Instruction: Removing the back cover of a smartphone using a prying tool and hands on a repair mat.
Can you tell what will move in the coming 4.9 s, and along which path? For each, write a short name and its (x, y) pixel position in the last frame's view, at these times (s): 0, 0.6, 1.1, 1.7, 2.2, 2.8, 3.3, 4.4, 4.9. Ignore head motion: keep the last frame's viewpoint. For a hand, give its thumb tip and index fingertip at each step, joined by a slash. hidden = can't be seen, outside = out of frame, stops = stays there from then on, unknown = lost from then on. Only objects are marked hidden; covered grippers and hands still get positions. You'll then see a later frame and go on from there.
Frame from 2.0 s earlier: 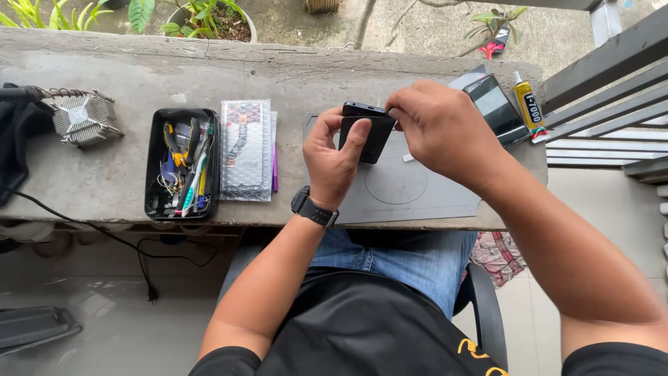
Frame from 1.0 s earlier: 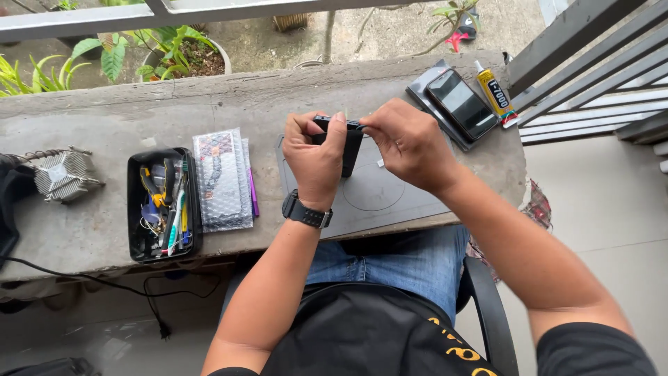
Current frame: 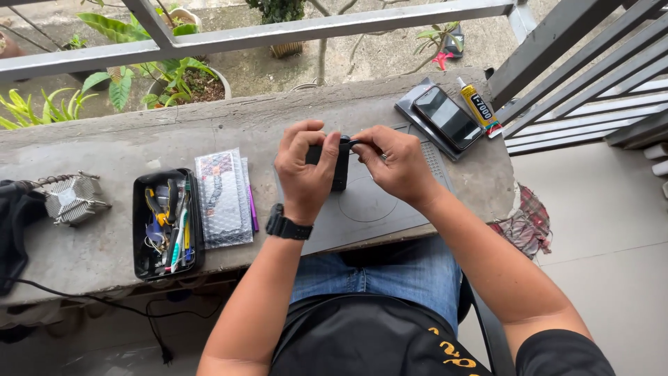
small blue prying pick: (352, 144) (353, 150) (350, 155) (350, 160) (351, 164) (368, 167) (355, 166) (352, 172) (361, 169)
left hand: (334, 133)/(325, 146) (341, 142)/(334, 151) (341, 147)/(333, 154) (342, 149)/(332, 159) (342, 150)/(332, 160) (336, 157)/(343, 162) (324, 162)/(344, 165) (323, 170)/(345, 159) (322, 174)/(343, 158)
right hand: (355, 142)/(351, 141) (358, 146)/(354, 149) (357, 154)/(352, 159) (354, 160)/(349, 164) (354, 165)/(350, 169) (370, 165)/(367, 165) (362, 165)/(356, 162) (357, 170)/(352, 175) (365, 167)/(362, 169)

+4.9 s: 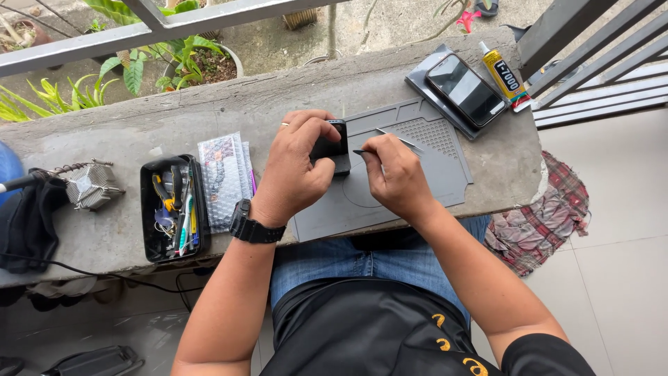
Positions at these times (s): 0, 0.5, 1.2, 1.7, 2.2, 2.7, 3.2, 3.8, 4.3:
small blue prying pick: (361, 153) (351, 152) (351, 154) (352, 159) (352, 160) (352, 164) (355, 164) (356, 160) (351, 168)
left hand: (315, 159)/(337, 142) (315, 162)/(337, 145) (316, 165)/(338, 148) (317, 162)/(340, 148) (316, 160)/(340, 144) (315, 164)/(341, 145) (315, 171)/(339, 146) (311, 179)/(340, 147) (313, 181)/(342, 147)
right hand: (366, 150)/(363, 152) (353, 150)/(352, 149) (355, 155)/(349, 159) (359, 158)/(353, 165) (358, 157)/(356, 167) (360, 164)/(358, 173) (359, 161)/(356, 165) (362, 157)/(357, 163) (360, 166)/(352, 171)

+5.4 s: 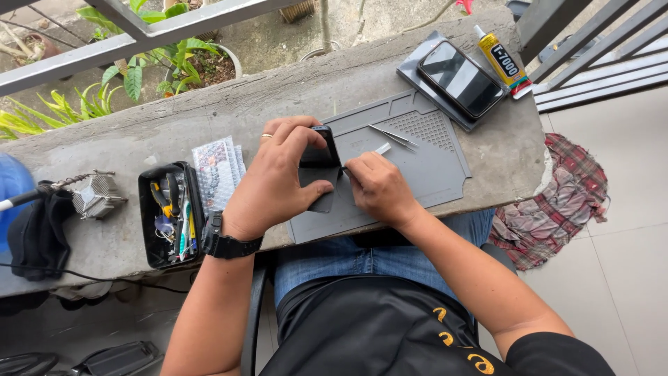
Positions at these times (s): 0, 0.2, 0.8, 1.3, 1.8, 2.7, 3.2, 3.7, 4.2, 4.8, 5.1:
left hand: (326, 186)/(321, 149) (329, 192)/(321, 150) (328, 196)/(322, 154) (327, 197)/(320, 155) (327, 199)/(322, 150) (327, 199)/(321, 153) (328, 201)/(324, 154) stops

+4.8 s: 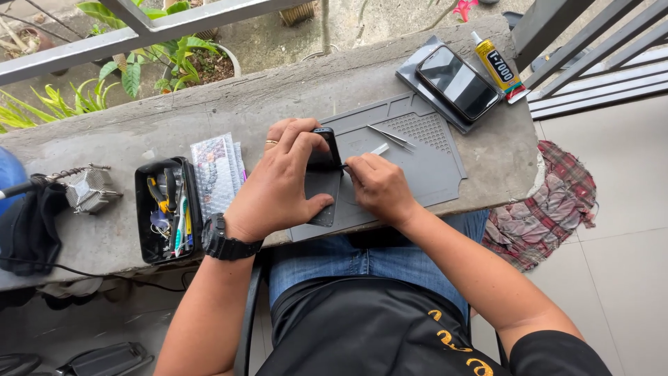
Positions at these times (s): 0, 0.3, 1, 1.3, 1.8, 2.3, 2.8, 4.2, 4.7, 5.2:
dark smartphone with round camera module: (324, 170) (322, 169) (325, 169) (331, 168) (323, 168) (323, 166) (324, 166) (322, 169) (323, 171) (308, 142)
left hand: (328, 202)/(324, 152) (327, 202)/(321, 152) (323, 202)/(324, 150) (329, 198)/(334, 148) (324, 201)/(327, 151) (322, 200)/(326, 144) (325, 201)/(326, 149) (325, 202)/(325, 152) (326, 203)/(324, 155) (302, 109)/(313, 118)
right hand: (351, 164)/(349, 170) (351, 165)/(349, 173) (348, 162)/(342, 159) (354, 169)/(349, 167) (348, 166)/(346, 166) (350, 163)/(349, 166) (360, 159)/(356, 161) (353, 163)/(352, 169) (359, 167)/(355, 175) (352, 154)/(349, 154)

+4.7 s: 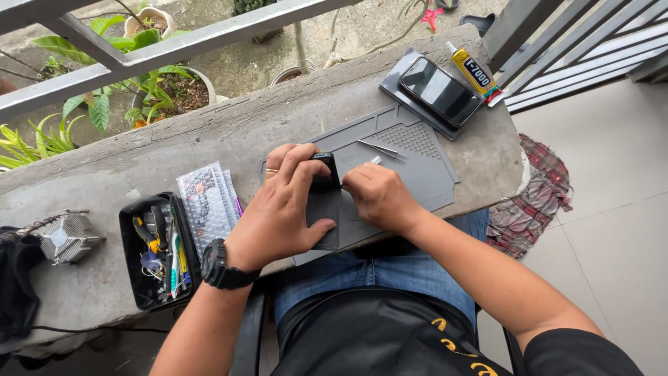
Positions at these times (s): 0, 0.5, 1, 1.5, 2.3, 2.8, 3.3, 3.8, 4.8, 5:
dark smartphone with round camera module: (325, 192) (305, 165) (295, 155) (307, 170) (295, 185) (313, 178) (320, 176) stops
small blue prying pick: (342, 186) (340, 172) (326, 155) (327, 147) (317, 167) (310, 167) (310, 168) (309, 165) (326, 161) (331, 162)
left hand: (330, 224)/(325, 177) (299, 133)/(308, 140) (268, 127)/(272, 131) (268, 163)/(275, 161) (273, 200)/(268, 197) (313, 180)/(303, 179) (313, 177)/(309, 177) (309, 179)/(305, 181) stops
right hand: (356, 183)/(353, 191) (346, 170)/(343, 170) (330, 149)/(325, 153) (328, 139)/(322, 147) (320, 165)/(315, 165) (322, 166)/(317, 165) (317, 164)/(317, 163) (327, 158)/(323, 164) (332, 152)/(333, 159) (333, 156)/(335, 160)

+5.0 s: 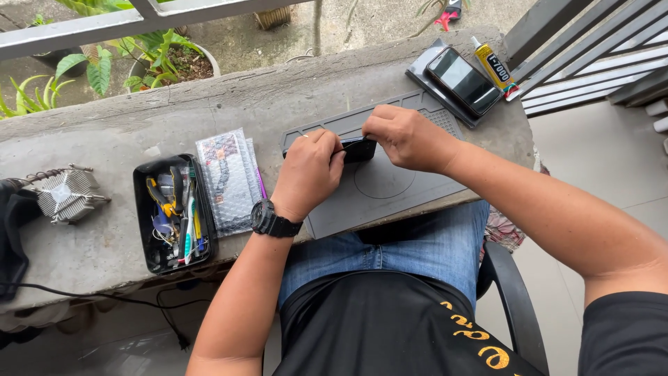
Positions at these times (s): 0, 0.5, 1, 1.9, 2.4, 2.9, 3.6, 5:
small blue prying pick: (365, 137) (366, 136) (366, 136) (375, 131) (379, 138) (379, 137) (377, 140) (377, 152)
right hand: (369, 130)/(369, 135) (368, 126)/(369, 133) (374, 123)/(373, 133) (376, 127)/(375, 132) (381, 134)/(378, 140) (379, 131)/(378, 138) (386, 135)/(385, 147) (380, 149)/(386, 160)

